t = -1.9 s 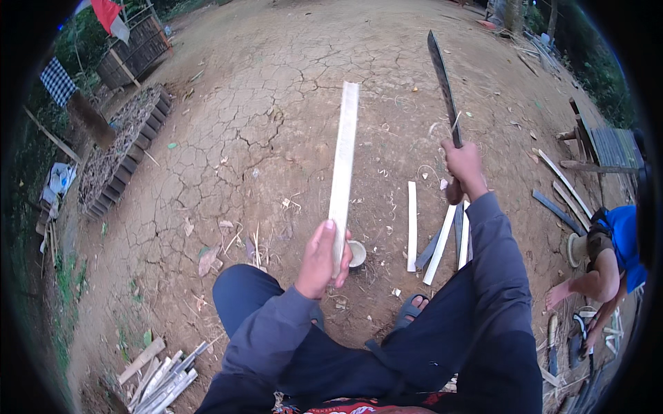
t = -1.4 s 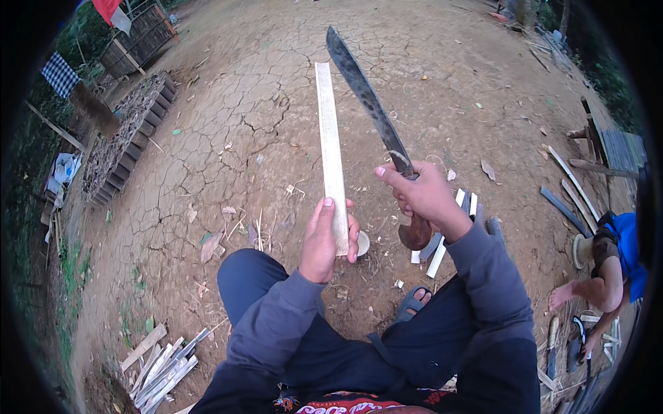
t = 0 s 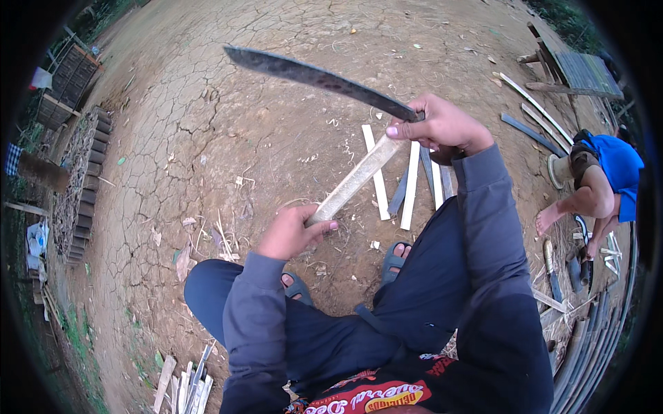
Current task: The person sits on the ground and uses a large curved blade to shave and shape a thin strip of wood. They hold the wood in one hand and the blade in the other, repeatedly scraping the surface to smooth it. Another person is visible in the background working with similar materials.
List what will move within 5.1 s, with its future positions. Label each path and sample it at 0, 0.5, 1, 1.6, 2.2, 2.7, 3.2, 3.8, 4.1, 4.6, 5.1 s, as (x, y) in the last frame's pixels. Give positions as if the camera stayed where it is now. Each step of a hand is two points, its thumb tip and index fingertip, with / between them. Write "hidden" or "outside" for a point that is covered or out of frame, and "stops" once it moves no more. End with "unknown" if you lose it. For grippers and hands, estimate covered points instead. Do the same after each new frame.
curved machete with wooden handle: (352, 90) (293, 144) (275, 147) (274, 144) (326, 83) (298, 77) (282, 146) (278, 178) (296, 125) (304, 120) (294, 95)
thin bamboo strip, pale with dark back: (357, 179) (309, 164) (303, 177) (303, 175) (293, 165) (299, 162) (309, 169) (310, 188) (312, 196) (304, 192) (306, 188)
left hand: (335, 227)/(324, 215) (316, 186)/(331, 183) (307, 198)/(319, 212) (307, 202)/(317, 213) (283, 195)/(321, 198) (287, 190)/(323, 205) (307, 193)/(333, 197) (304, 194)/(325, 213) (307, 205)/(325, 225) (298, 193)/(316, 213) (295, 203)/(319, 225)
right hand: (388, 132)/(406, 140) (348, 152)/(358, 146) (329, 155)/(340, 151) (334, 140)/(348, 139) (359, 119)/(373, 125) (352, 114)/(364, 114) (343, 150)/(353, 137) (332, 162)/(338, 157) (349, 129)/(364, 128) (364, 115)/(369, 113) (357, 114)/(369, 116)

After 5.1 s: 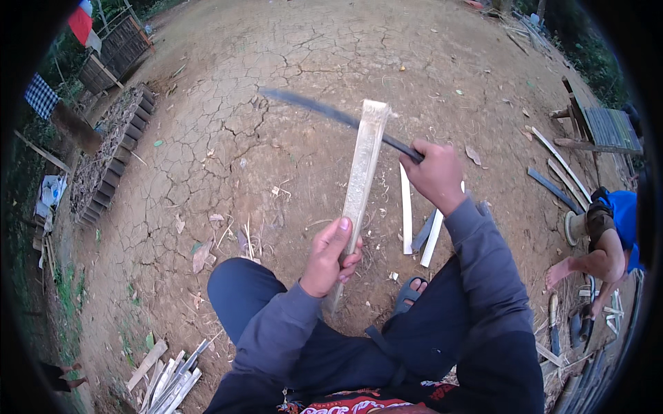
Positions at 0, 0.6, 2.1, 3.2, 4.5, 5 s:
curved machete with wooden handle: (352, 122) (454, 85) (403, 81) (302, 237) (361, 105) (416, 75)
thin bamboo strip, pale with dark back: (354, 207) (368, 201) (360, 209) (340, 205) (342, 222) (357, 209)
left hand: (343, 219)/(359, 242) (350, 214)/(369, 220) (350, 215)/(377, 217) (325, 206)/(337, 210) (339, 223)/(344, 227) (344, 222)/(357, 222)
right hand: (405, 151)/(415, 154) (414, 134)/(404, 136) (417, 132)/(415, 152) (339, 241)/(372, 218) (397, 131)/(412, 149) (439, 121)/(438, 148)

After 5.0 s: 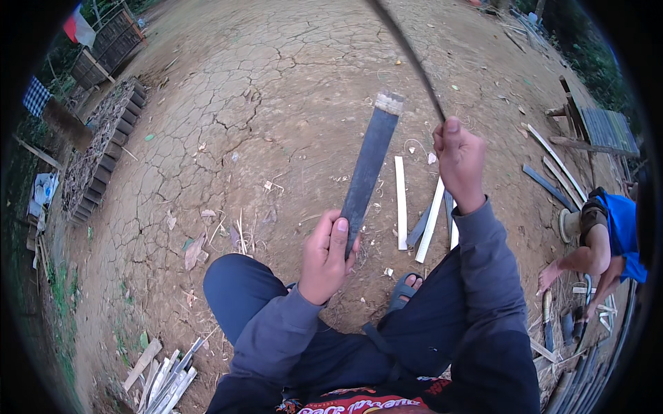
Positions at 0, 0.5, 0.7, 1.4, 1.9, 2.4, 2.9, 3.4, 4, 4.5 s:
curved machete with wooden handle: (420, 70) (334, 176) (312, 206) (298, 233) (409, 73) (349, 163) (375, 146) (371, 153) (437, 133) (286, 219)
thin bamboo strip, pale with dark back: (355, 207) (353, 205) (338, 212) (333, 216) (351, 216) (280, 204) (354, 233) (360, 225) (386, 163) (329, 149)
left hand: (342, 221)/(355, 220) (348, 220)/(352, 220) (326, 210)/(346, 218) (325, 217)/(340, 229) (336, 225)/(346, 233) (308, 202)/(298, 195) (343, 226)/(355, 220) (345, 216)/(346, 197) (353, 224)/(369, 234) (330, 213)/(344, 228)
right hand: (443, 119)/(439, 145) (367, 192)/(402, 181) (346, 216)/(380, 205) (338, 226)/(369, 214) (414, 105)/(415, 133) (342, 186)/(338, 208) (354, 182)/(361, 191) (352, 190)/(359, 193) (416, 128)/(406, 141) (327, 216)/(355, 215)

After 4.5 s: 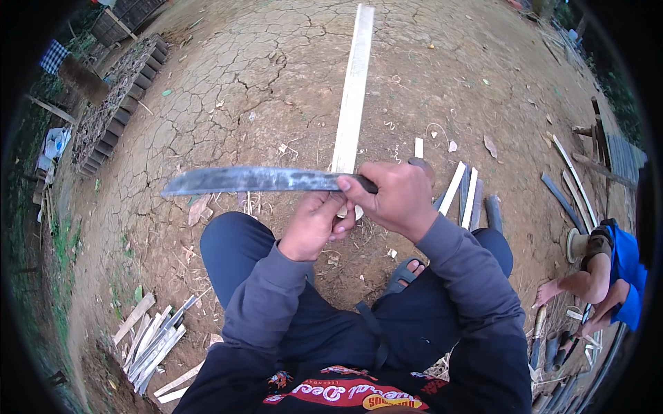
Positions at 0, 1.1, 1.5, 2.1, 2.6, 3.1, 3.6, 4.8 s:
curved machete with wooden handle: (295, 181) (372, 85) (435, 40) (317, 181) (344, 100) (358, 83) (327, 137) (345, 124)
thin bamboo strip, pale with dark back: (351, 114) (366, 130) (318, 98) (360, 113) (360, 125) (368, 133) (353, 123) (388, 105)
left hand: (343, 181)/(355, 199) (341, 202)/(355, 207) (336, 192)/(346, 167) (347, 196)/(358, 206) (345, 197)/(353, 210) (345, 204)/(354, 218) (338, 202)/(347, 215) (372, 171)/(366, 188)
right hand: (339, 183)/(369, 187) (414, 109)/(425, 130) (446, 88)/(446, 120) (355, 181)/(393, 171) (378, 133)/(406, 138) (397, 118)/(414, 135) (374, 149)/(406, 154) (385, 136)/(415, 141)

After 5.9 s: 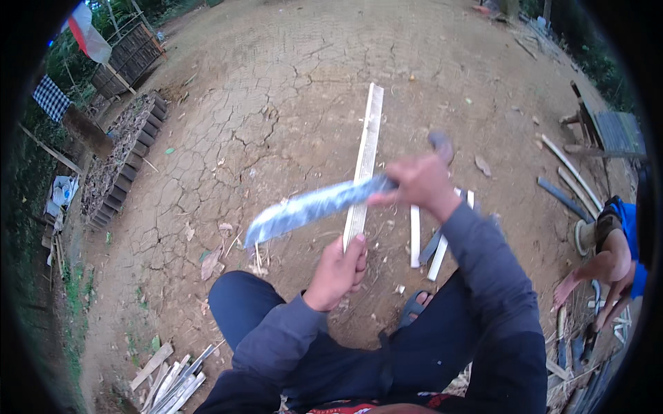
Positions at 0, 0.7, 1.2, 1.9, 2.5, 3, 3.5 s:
curved machete with wooden handle: (342, 196) (426, 91) (417, 165) (377, 291) (386, 305) (363, 325) (368, 317)
thin bamboo strip, pale with dark back: (365, 169) (352, 159) (365, 215) (373, 269) (380, 313) (384, 303) (383, 303)
left hand: (360, 236)/(362, 253) (347, 236)/(361, 252) (348, 256)/(375, 258) (371, 293)/(377, 294) (373, 325)/(380, 323) (369, 318)/(375, 318) (367, 317)/(370, 318)
right hand: (373, 184)/(400, 174) (439, 112)/(448, 145) (437, 201)/(446, 216) (407, 322)/(419, 310) (396, 347)/(395, 335) (386, 349)/(389, 340) (393, 340)/(398, 336)

